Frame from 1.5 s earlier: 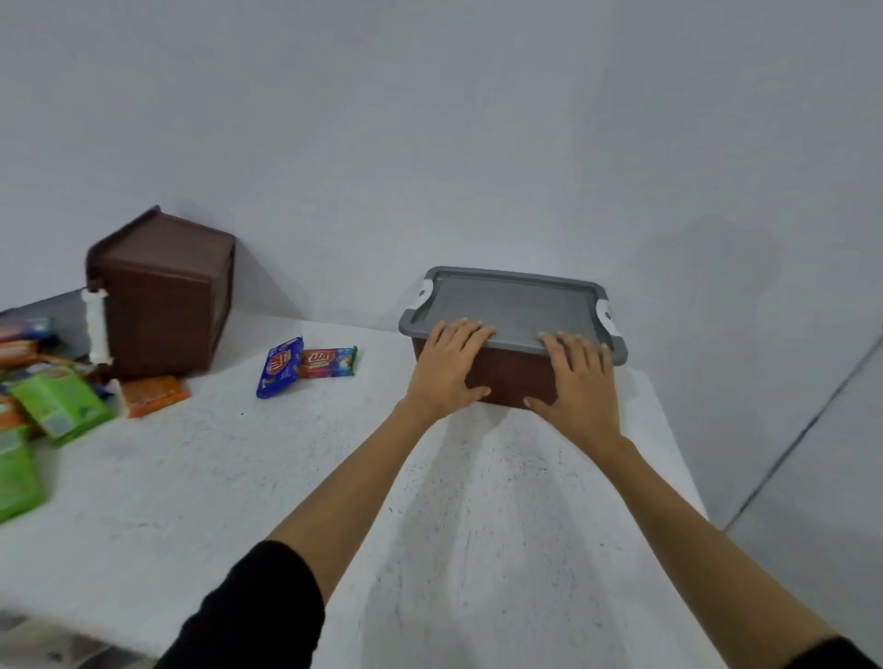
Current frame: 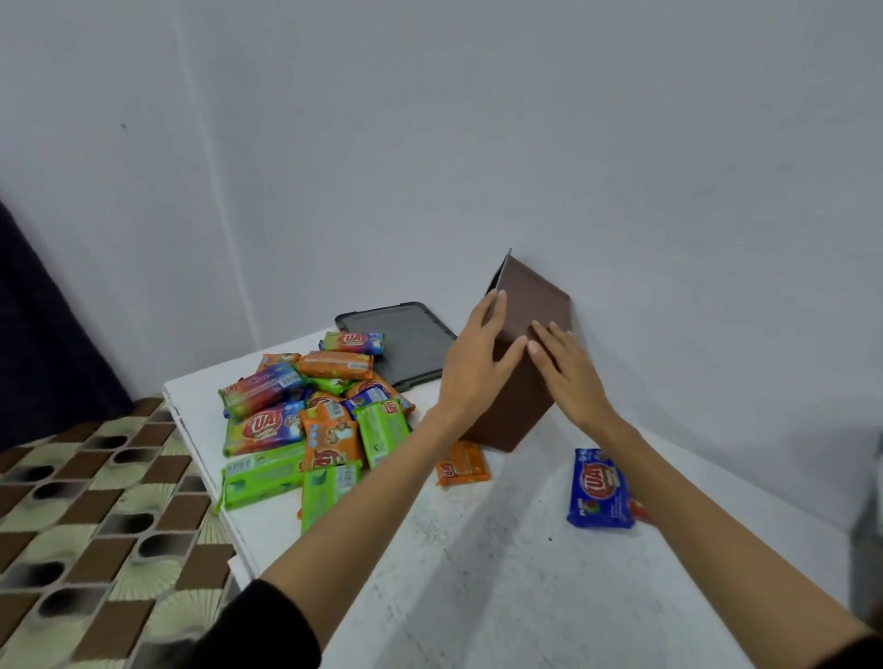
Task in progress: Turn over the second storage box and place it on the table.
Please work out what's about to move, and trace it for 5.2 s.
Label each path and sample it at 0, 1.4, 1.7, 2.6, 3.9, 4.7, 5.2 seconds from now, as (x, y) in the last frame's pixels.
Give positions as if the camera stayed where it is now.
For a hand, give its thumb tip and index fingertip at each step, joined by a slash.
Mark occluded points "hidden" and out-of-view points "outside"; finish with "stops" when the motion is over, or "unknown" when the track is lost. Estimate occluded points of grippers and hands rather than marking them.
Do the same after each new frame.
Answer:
brown open storage box: (521, 352) (511, 441) (537, 426) hidden hidden hidden outside
left hand: (521, 333)/(502, 287) (480, 413)/(396, 358) (484, 386)/(415, 330) outside outside outside outside
right hand: (530, 345)/(533, 321) (562, 319)/(567, 293) (586, 313)/(600, 272) unknown

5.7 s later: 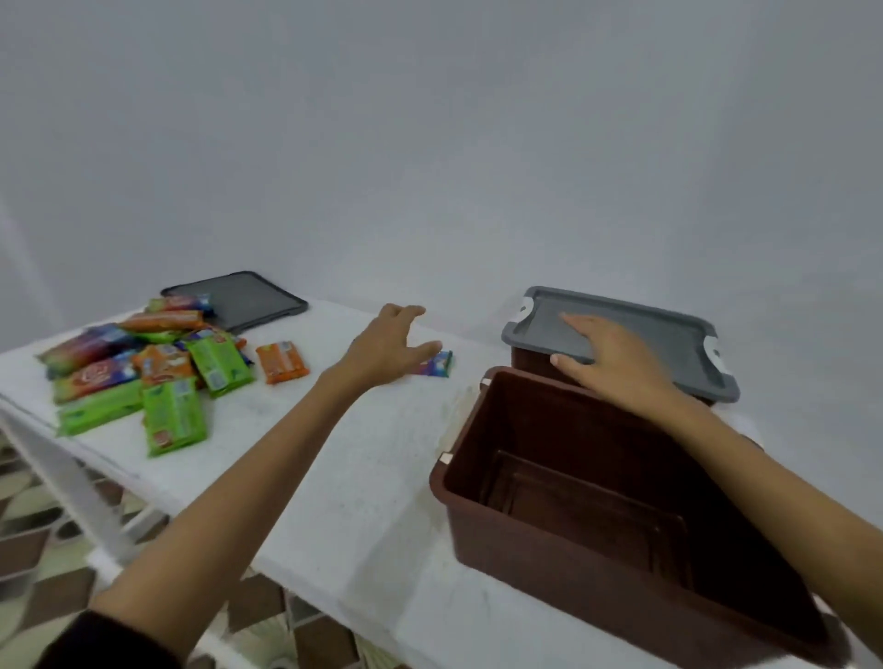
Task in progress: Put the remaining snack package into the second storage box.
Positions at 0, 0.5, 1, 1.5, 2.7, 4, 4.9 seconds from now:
green snack pack: (174, 415) (174, 415) (189, 420) (219, 419) (562, 462) (550, 485) (537, 477)
blue snack pack: (382, 360) (382, 360) (377, 371) (375, 372) (645, 481) (630, 494) hidden
left hand: (440, 342)/(423, 305) (223, 376)/(177, 350) (212, 415)/(180, 385) (239, 420)/(221, 388) (560, 485)/(615, 454) (567, 483)/(577, 445) (274, 341)/(231, 319)
right hand: (550, 354)/(559, 308) (354, 342)/(364, 313) (371, 385)/(350, 347) (366, 381)/(351, 350) (641, 529)/(608, 455) (614, 497)/(601, 455) (399, 353)/(390, 329)

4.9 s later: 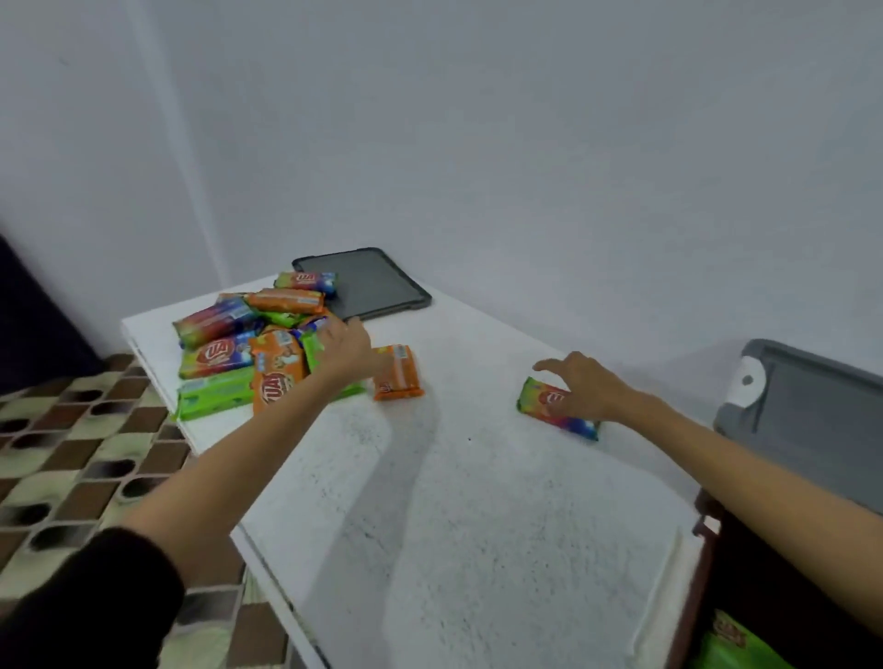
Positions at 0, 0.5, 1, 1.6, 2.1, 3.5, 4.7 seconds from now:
green snack pack: (328, 366) (362, 370) (381, 363) (712, 396) outside outside hidden
rainbow snack pack: (557, 410) (552, 423) (568, 409) outside outside outside hidden
left hand: (394, 355)/(352, 318) (373, 384)/(369, 342) (400, 369)/(390, 325) (714, 441)/(782, 357) outside outside (313, 387)/(266, 345)
right hand: (543, 402)/(534, 362) (537, 435)/(527, 377) (550, 419)/(538, 370) (846, 522)/(800, 393) outside outside (364, 390)/(376, 351)

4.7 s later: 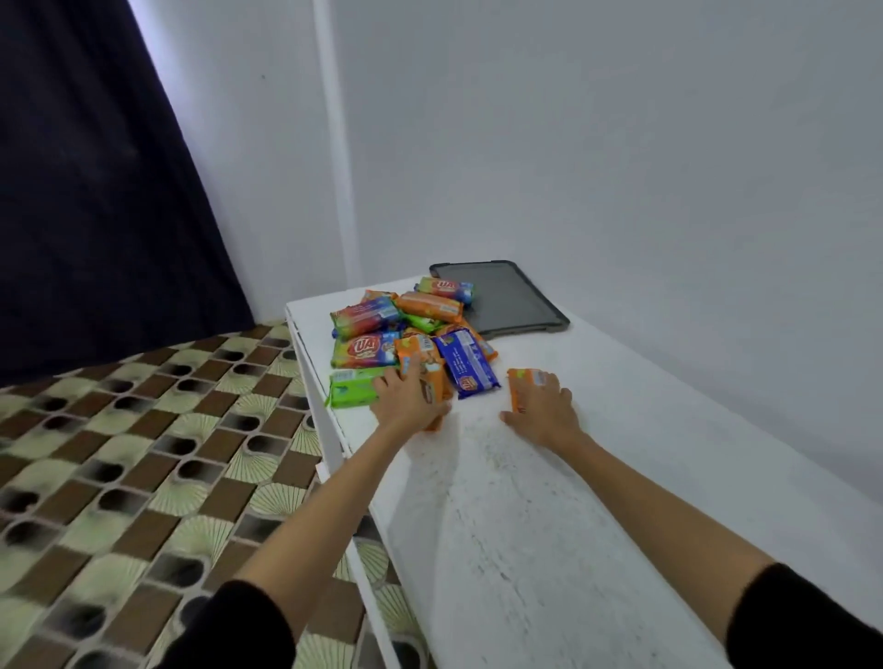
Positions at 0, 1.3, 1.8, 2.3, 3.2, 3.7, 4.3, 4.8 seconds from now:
orange snack pack: (430, 393) (553, 392) outside outside outside outside stops
orange snack pack: (533, 390) (671, 425) hidden hidden hidden hidden hidden hidden
orange snack pack: (417, 350) (417, 350) (417, 350) (417, 350) (417, 350) (417, 350) (417, 350) (431, 371)
left hand: (452, 399)/(413, 350) (574, 402)/(574, 336) outside outside outside outside (454, 358)/(455, 313) (446, 399)/(428, 331)
right hand: (499, 411)/(514, 372) (635, 421)/(626, 361) outside outside outside outside (519, 363)/(513, 324) (444, 390)/(469, 331)

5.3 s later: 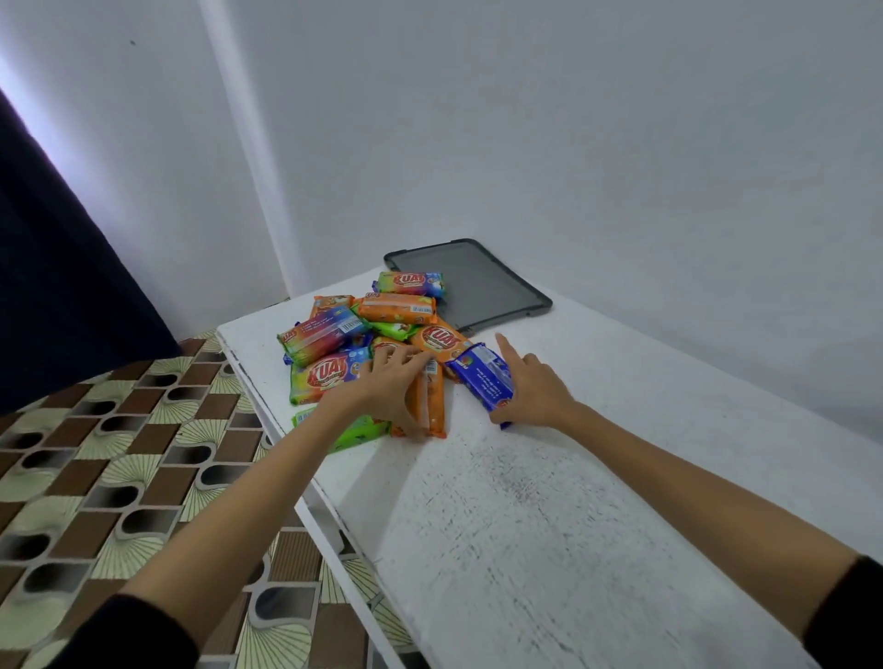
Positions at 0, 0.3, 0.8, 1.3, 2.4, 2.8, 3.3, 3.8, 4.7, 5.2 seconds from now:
orange snack pack: (421, 400) (424, 401) (433, 407) (625, 353) outside outside outside stops
blue snack pack: (487, 379) (500, 389) (521, 401) (859, 383) hidden hidden hidden hidden hidden hidden
green snack pack: (345, 429) (345, 429) (345, 429) (345, 429) (345, 429) (345, 429) (345, 429) (345, 429) (365, 424) (375, 434)
orange snack pack: (441, 342) (441, 342) (441, 342) hidden hidden hidden hidden hidden (459, 357) (496, 388)
left hand: (431, 430)/(434, 348) (459, 400)/(425, 347) (466, 409)/(449, 353) (656, 375)/(692, 301) outside outside outside (594, 393)/(601, 376) (388, 438)/(382, 380) (401, 441)/(391, 388)
right hand: (481, 412)/(500, 336) (480, 402)/(494, 342) (497, 401)/(502, 360) (784, 373)/(769, 297) outside outside outside (694, 463)/(663, 412) (460, 389)/(451, 332) (472, 404)/(463, 360)

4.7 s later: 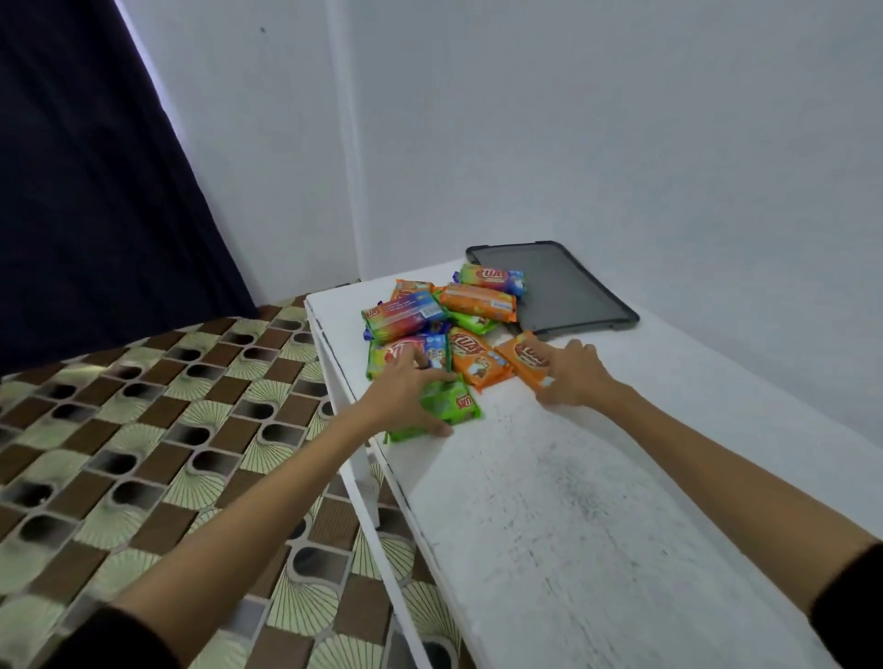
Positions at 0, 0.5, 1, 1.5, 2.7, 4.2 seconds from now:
green snack pack: (436, 410) (445, 421) (653, 401) hidden hidden hidden
orange snack pack: (531, 360) (569, 400) (871, 423) hidden hidden hidden
left hand: (456, 427)/(456, 369) (469, 433)/(465, 378) (671, 419)/(687, 344) unknown
right hand: (532, 392)/(530, 332) (544, 409)/(539, 363) (820, 437)/(786, 354) unknown

